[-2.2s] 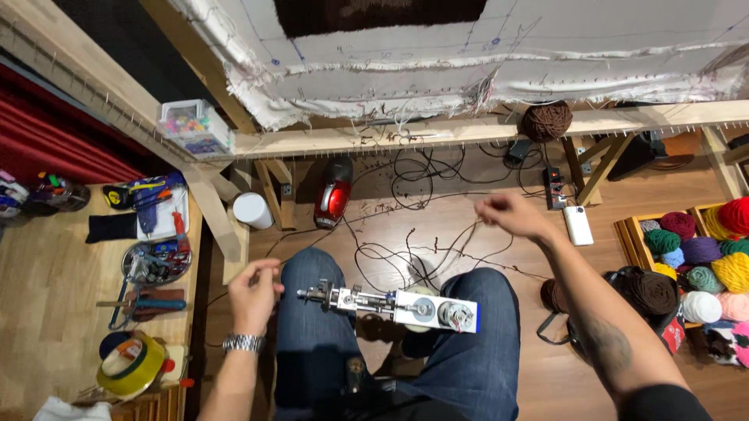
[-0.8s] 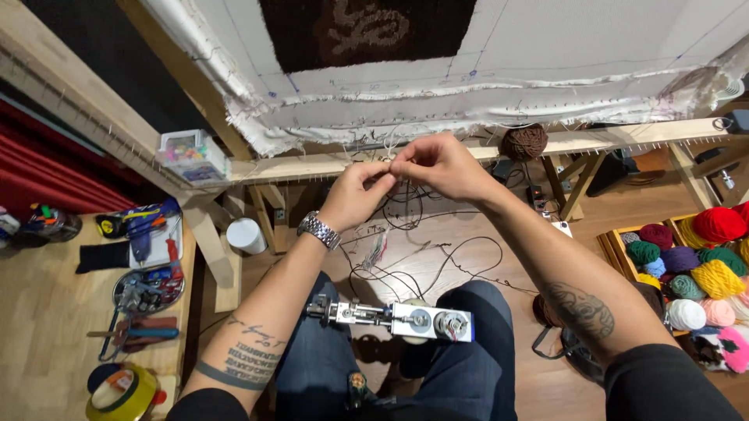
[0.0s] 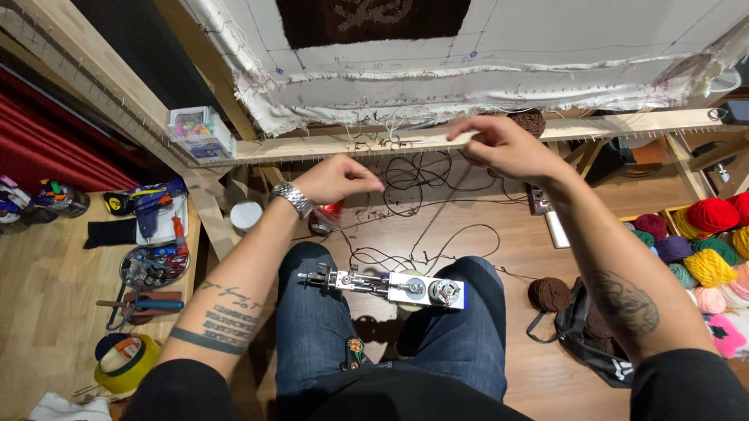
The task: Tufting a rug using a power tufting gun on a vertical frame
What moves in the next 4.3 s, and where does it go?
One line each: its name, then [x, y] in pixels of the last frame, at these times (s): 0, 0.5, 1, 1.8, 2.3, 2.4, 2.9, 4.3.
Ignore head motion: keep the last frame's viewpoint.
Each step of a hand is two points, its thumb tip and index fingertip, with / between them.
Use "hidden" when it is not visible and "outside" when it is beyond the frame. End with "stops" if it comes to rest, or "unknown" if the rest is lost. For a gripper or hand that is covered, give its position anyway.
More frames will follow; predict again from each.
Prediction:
wire yarn threader with red tag: [331, 212] [322, 228] [356, 247] [350, 266] [359, 256] [361, 255] [354, 266] [346, 266]
strand of brown yarn: [445, 205] [442, 234] [367, 248] [361, 265] [364, 255] [367, 254] [359, 266] [356, 266]
left hand: [381, 189]/[382, 187] [367, 205]/[367, 208] [356, 250]/[352, 254] [346, 277]/[346, 267] [363, 258]/[363, 259] [362, 261]/[360, 258] [351, 272]/[352, 265] [343, 275]/[346, 267]
right hand: [466, 148]/[446, 140] [454, 201]/[446, 181] [363, 253]/[361, 244] [365, 268]/[362, 266] [367, 259]/[362, 253] [368, 261]/[363, 252] [365, 271]/[363, 267] [361, 276]/[359, 264]

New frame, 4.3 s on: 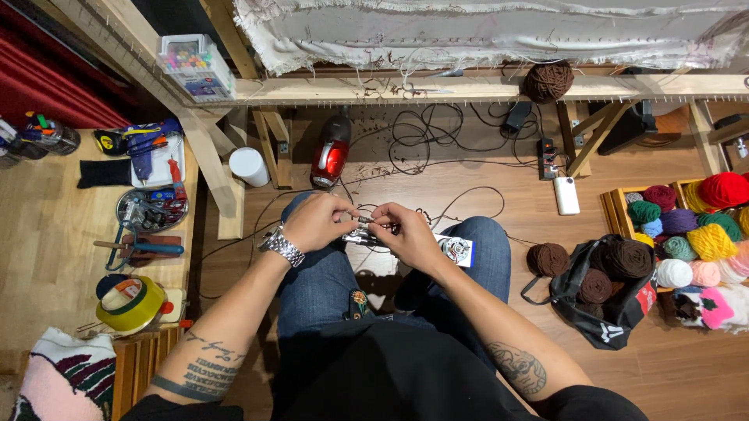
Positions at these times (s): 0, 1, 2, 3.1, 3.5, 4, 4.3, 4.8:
wire yarn threader with red tag: [357, 218] [369, 214] [365, 211] [365, 234] [355, 217] stops
strand of brown yarn: [366, 219] [374, 215] [371, 211] [368, 235] [372, 221] stops
left hand: [353, 227]/[355, 219] [375, 225]/[375, 216] [364, 218]/[364, 220] [369, 239]/[363, 237] [356, 223]/[355, 219] stops
right hand: [371, 229]/[370, 217] [379, 219]/[374, 215] [374, 222]/[373, 219] [371, 238]/[371, 236] [375, 225]/[378, 225] [368, 225]/[370, 224] [372, 223]/[366, 218] [371, 223]/[371, 217]

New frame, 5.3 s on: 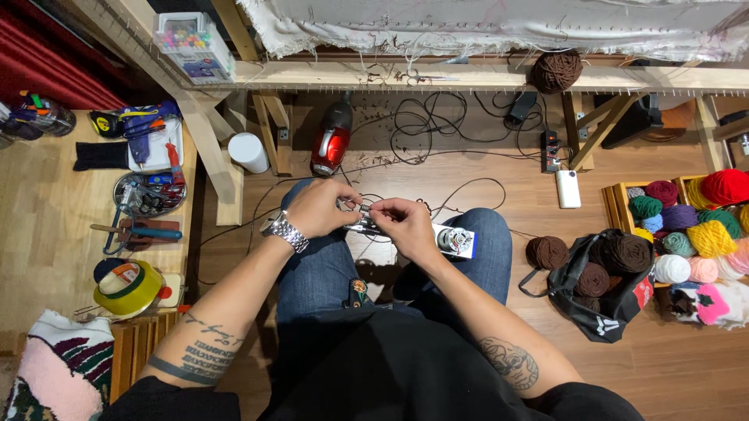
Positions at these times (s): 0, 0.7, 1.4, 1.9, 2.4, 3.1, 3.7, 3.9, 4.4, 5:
wire yarn threader with red tag: [357, 207] [371, 202] [372, 202] [376, 201] [375, 200] [377, 200] [381, 199] [378, 201] [293, 200] [265, 207]
strand of brown yarn: [367, 208] [378, 202] [378, 202] [381, 201] [380, 200] [386, 201] [386, 200] [382, 201] [378, 205] [370, 202]
left hand: [356, 215]/[360, 205] [371, 214]/[375, 196] [375, 216]/[374, 203] [376, 208]/[378, 210] [379, 213]/[379, 197] [375, 201]/[376, 203] [378, 203]/[380, 214] [375, 204]/[378, 208] [368, 203]/[363, 208] [349, 207]/[349, 201]
right hand: [369, 215]/[369, 208] [379, 209]/[379, 199] [383, 207]/[378, 200] [384, 207]/[379, 200] [384, 205]/[381, 199] [383, 210]/[380, 195] [387, 203]/[383, 199] [386, 206]/[381, 202] [380, 209]/[377, 206] [377, 212]/[377, 212]

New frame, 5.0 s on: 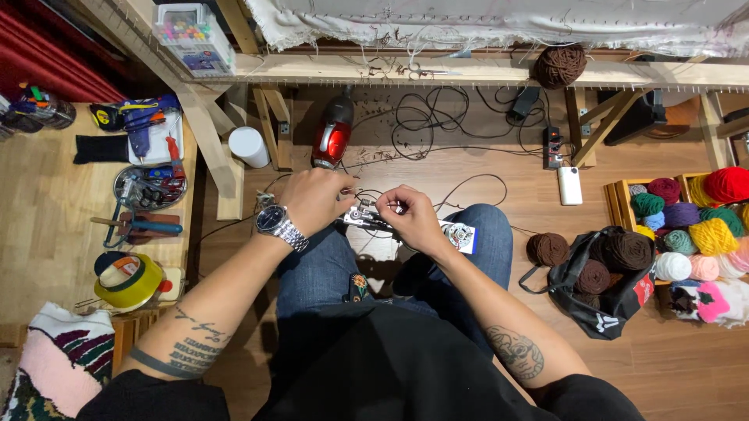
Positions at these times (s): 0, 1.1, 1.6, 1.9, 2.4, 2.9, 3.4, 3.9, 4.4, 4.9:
wire yarn threader with red tag: [264, 201] [275, 197] [277, 201] [278, 203] [308, 190] [301, 209] [292, 208] [298, 204] [330, 195] [333, 191]
strand of brown yarn: [370, 196] [366, 198] [365, 203] [366, 200] [350, 186] [334, 183] [324, 193] [318, 206] [336, 187] [337, 189]
left hand: [349, 201]/[349, 196] [351, 206]/[354, 195] [353, 207]/[357, 195] [353, 200]/[358, 197] [294, 188]/[309, 187] [298, 215]/[309, 204] [299, 214]/[305, 197] [307, 209]/[311, 188] [330, 199]/[333, 191] [333, 201]/[335, 174]
right hand: [377, 207]/[377, 207] [372, 206]/[370, 201] [368, 211]/[368, 202] [366, 213]/[368, 198] [352, 177]/[351, 175] [335, 184]/[331, 178] [322, 195]/[320, 194] [318, 208]/[321, 206] [339, 197]/[340, 192] [341, 198]/[335, 192]

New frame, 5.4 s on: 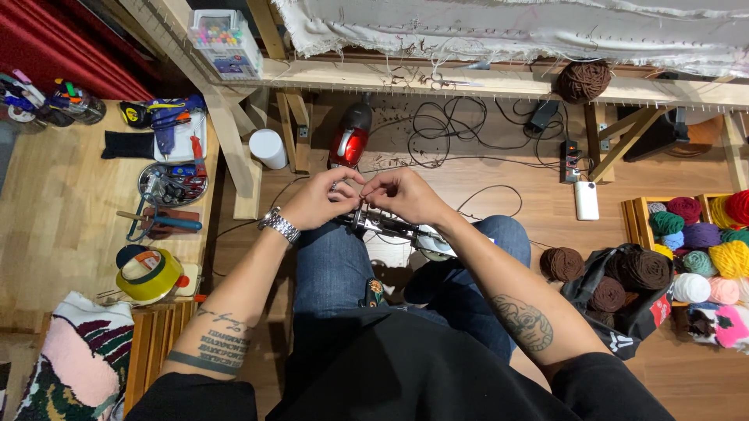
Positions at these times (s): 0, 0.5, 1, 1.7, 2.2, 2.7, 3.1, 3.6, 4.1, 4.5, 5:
wire yarn threader with red tag: [358, 196] [357, 197] [338, 207] [326, 212] [285, 208] [306, 181] [378, 152] [420, 121] [482, 54] [506, 20] [501, 32]
strand of brown yarn: [362, 195] [360, 195] [343, 207] [337, 212] [306, 205] [321, 188] [369, 180] [375, 168] [416, 180] stops
left hand: [353, 204]/[362, 179] [354, 201]/[364, 185] [331, 208]/[340, 195] [325, 216]/[326, 213] [275, 211]/[275, 210] [294, 191]/[298, 189] [368, 162]/[372, 154] [397, 127]/[404, 121] [379, 126]/[382, 112] [356, 141]/[360, 136] [337, 224]/[347, 195]
right hand: [366, 201]/[358, 196] [362, 203]/[357, 198] [346, 209]/[342, 207] [344, 215]/[342, 212] [348, 214]/[347, 213] [338, 179]/[335, 159] [389, 136]/[385, 126] [435, 102]/[428, 94] outside outside [441, 120]/[426, 113]

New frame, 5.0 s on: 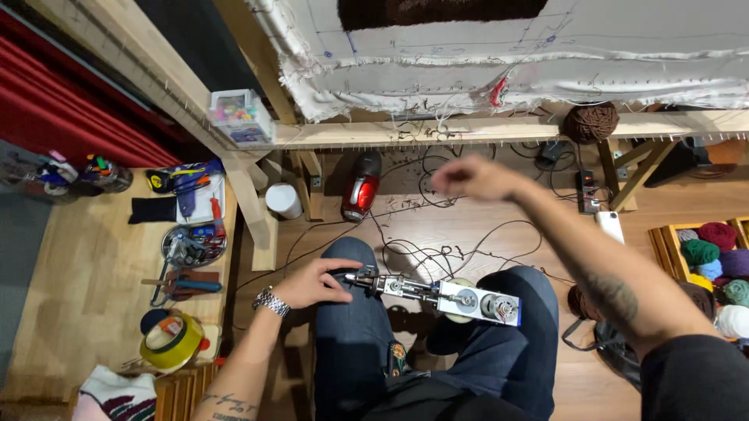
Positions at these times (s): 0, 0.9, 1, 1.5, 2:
strand of brown yarn: [427, 251] [437, 266] [441, 266] [456, 263] [461, 280]
left hand: [350, 297]/[359, 264] [347, 285]/[347, 278] [345, 285]/[346, 279] [348, 282]/[352, 276] [361, 307]/[356, 275]
right hand: [447, 188]/[432, 181] [462, 273]/[457, 272] [468, 273]/[463, 271] [497, 265]/[491, 262] [523, 323]/[503, 273]

